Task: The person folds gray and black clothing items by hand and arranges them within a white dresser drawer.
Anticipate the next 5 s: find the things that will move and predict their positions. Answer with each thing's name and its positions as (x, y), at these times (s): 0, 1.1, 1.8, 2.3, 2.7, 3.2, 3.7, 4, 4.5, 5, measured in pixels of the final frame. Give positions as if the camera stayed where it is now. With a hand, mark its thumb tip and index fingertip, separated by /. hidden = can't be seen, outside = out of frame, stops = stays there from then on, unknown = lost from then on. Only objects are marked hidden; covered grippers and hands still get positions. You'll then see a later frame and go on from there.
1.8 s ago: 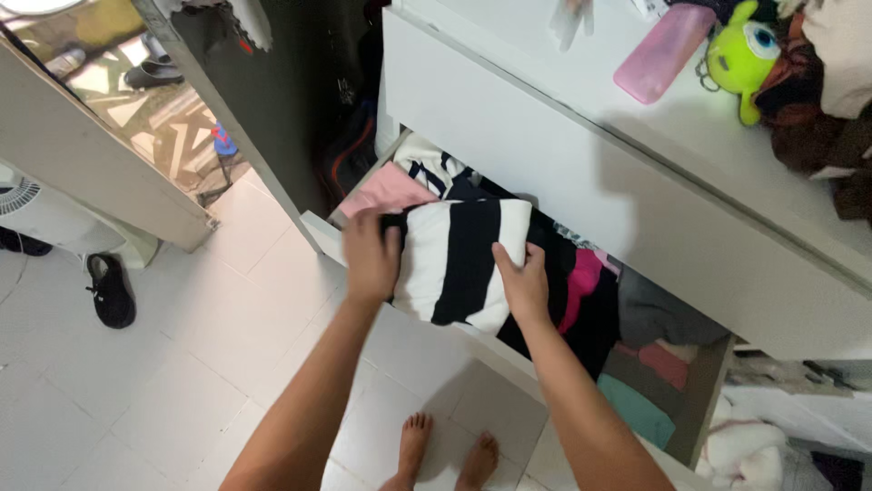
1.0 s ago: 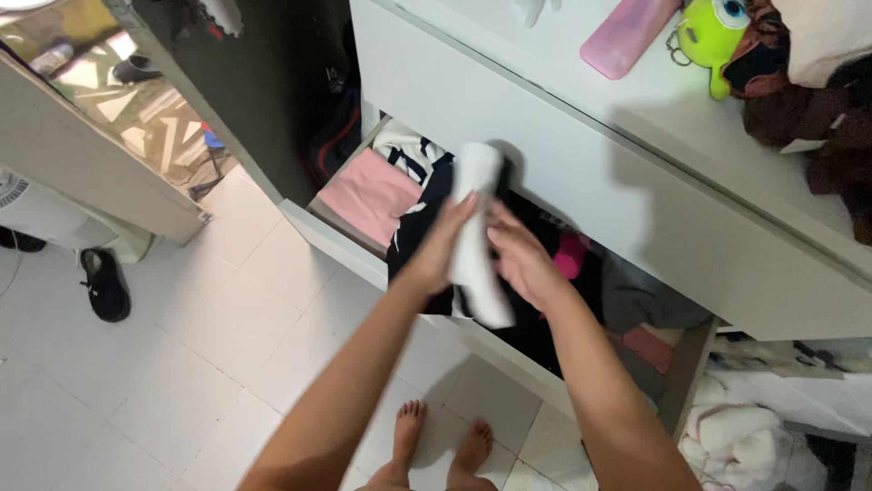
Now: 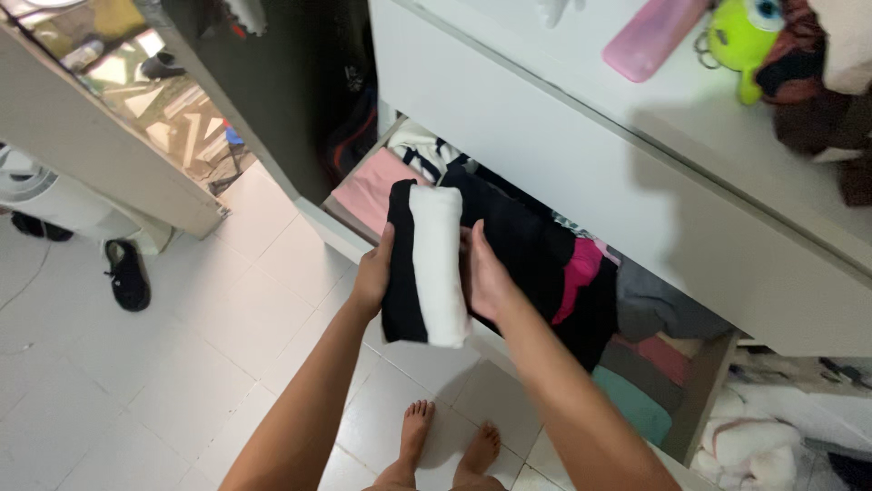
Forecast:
black and white striped sweater: (425, 263) (602, 288) (466, 161) (445, 196) stops
gray knit sweater: (659, 307) (659, 307) (659, 307) (659, 307) (659, 307) (659, 307) (647, 311) (637, 311) (635, 314) (607, 289)
left hand: (389, 227)/(404, 249) (584, 244)/(574, 253) (423, 148)/(438, 144) (424, 210)/(424, 215) (439, 215)/(423, 182) (587, 280)/(601, 280) (633, 298)/(605, 257) (613, 295)/(593, 285) (588, 329)/(586, 333) (530, 268)/(529, 272)
right hand: (483, 222)/(441, 227) (627, 306)/(602, 283) (604, 214)/(581, 203) (483, 241)/(510, 220) (497, 256)/(513, 228) (617, 309)/(631, 301) (680, 324)/(664, 322) (669, 320)/(654, 319) (649, 353)/(633, 343) (599, 327)/(610, 300)

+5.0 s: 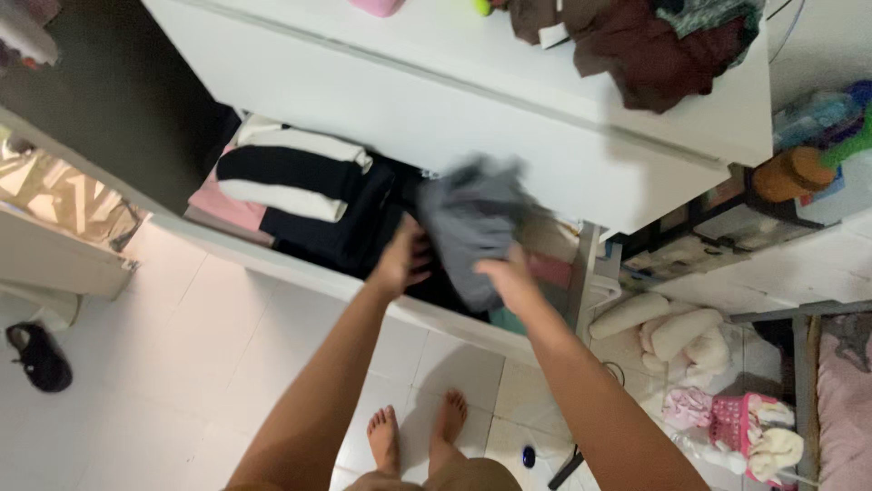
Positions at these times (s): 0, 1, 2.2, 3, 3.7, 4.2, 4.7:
gray knit sweater: (474, 225) (422, 269) (418, 268) (445, 304) (399, 214) (355, 213) (351, 208)
left hand: (407, 226)/(418, 233) (369, 273)/(383, 251) (386, 287)/(374, 272) (396, 244)/(394, 223) (304, 157)/(300, 134) (268, 200)/(243, 177) (302, 185)/(303, 183)
right hand: (477, 262)/(486, 236) (488, 268)/(489, 242) (492, 282)/(489, 255) (533, 347)/(544, 346) (544, 247)/(555, 229) (447, 238)/(451, 214) (369, 210)/(388, 197)

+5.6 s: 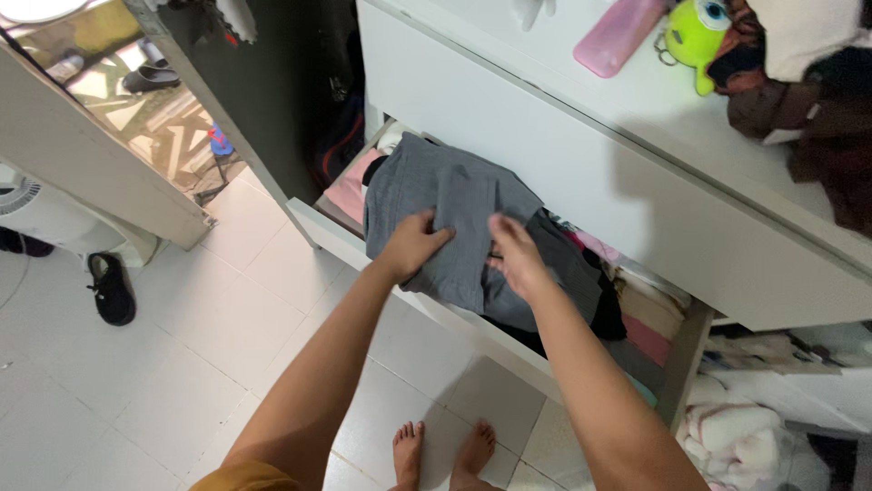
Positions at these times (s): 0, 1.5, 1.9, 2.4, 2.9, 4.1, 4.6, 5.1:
gray knit sweater: (466, 232) (496, 218) (495, 236) (474, 228) (481, 238) (487, 199) (442, 218) (322, 237)
left hand: (453, 235)/(445, 224) (514, 140)/(521, 115) (508, 166)/(510, 155) (382, 191)/(378, 192) (434, 195)/(411, 202) (251, 106)/(260, 97) (233, 108)/(214, 120) outside
right hand: (492, 217)/(491, 218) (484, 219)/(474, 193) (562, 194)/(585, 197) (591, 254)/(608, 245) (440, 262)/(449, 263) (770, 66)/(754, 56) (625, 166)/(634, 179) (499, 225)/(469, 217)

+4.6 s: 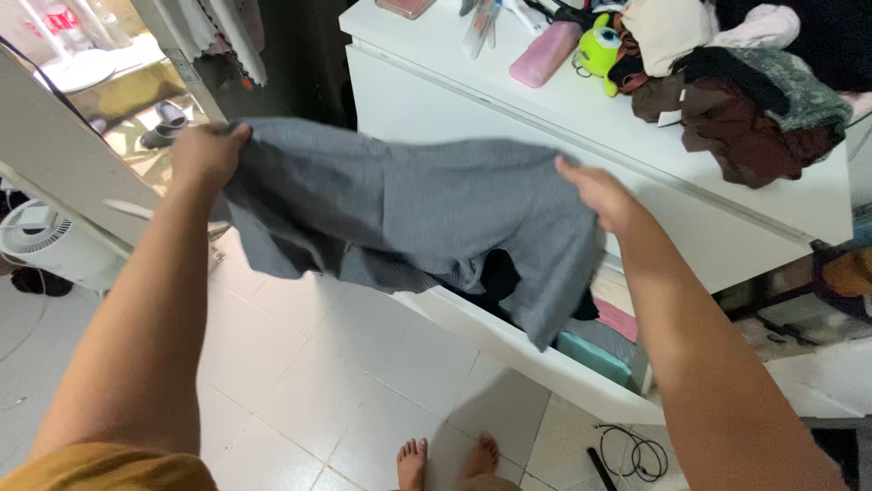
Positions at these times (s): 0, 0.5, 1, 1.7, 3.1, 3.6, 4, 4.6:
gray knit sweater: (416, 211) (314, 222) (427, 209) (465, 259) (490, 279) (485, 298) (478, 304) (465, 285)
left hand: (246, 128)/(230, 139) (45, 29)/(45, 34) outside/(422, 1) (433, 215)/(447, 190) (416, 187)/(420, 205) (347, 264)/(343, 267) (345, 264)/(352, 270) (298, 236)/(300, 242)
right hand: (561, 161)/(575, 175) (453, 202)/(433, 204) (578, 255)/(550, 244) (524, 244)/(520, 247) (576, 214)/(557, 222) (579, 296)/(568, 300) (559, 248)/(552, 264) (563, 211)/(562, 216)

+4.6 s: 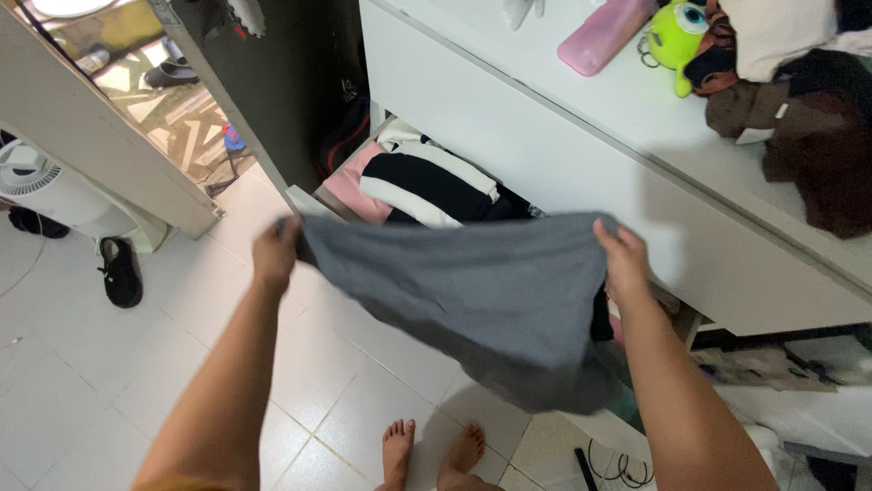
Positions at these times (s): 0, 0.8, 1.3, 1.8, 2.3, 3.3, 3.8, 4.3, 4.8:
gray knit sweater: (477, 293) (466, 240) (450, 255) (452, 259) (453, 254) (456, 256) (466, 251) (469, 245) (451, 248)
left hand: (297, 221)/(300, 227) (210, 107)/(213, 116) (345, 188)/(319, 181) (419, 230)/(424, 219) (461, 265)/(466, 255) (473, 321)/(490, 334) (528, 186)/(537, 166) (578, 184)/(580, 156) (373, 191)/(368, 179)
right hand: (597, 222)/(593, 225) (726, 207)/(726, 217) (552, 278)/(585, 266) (542, 306)/(544, 318) (532, 345)/(542, 366) (558, 292)/(543, 306) (576, 212)/(585, 188) (528, 265)/(529, 260) (547, 266)/(563, 239)

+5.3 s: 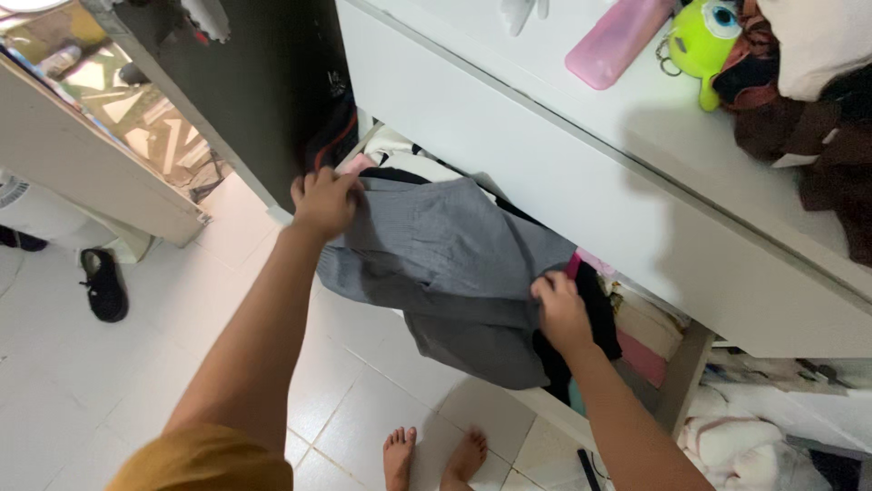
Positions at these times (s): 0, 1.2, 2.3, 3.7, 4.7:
gray knit sweater: (443, 270) (434, 260) (442, 256) (452, 312) (459, 255)
left hand: (351, 204)/(355, 188) (323, 191)/(306, 175) (444, 344)/(449, 350) (282, 253)/(292, 252) (439, 278)/(431, 249)
right hand: (546, 300)/(536, 290) (539, 268)/(548, 262) (551, 324)/(547, 322) (601, 378)/(565, 343) (557, 246)/(542, 228)

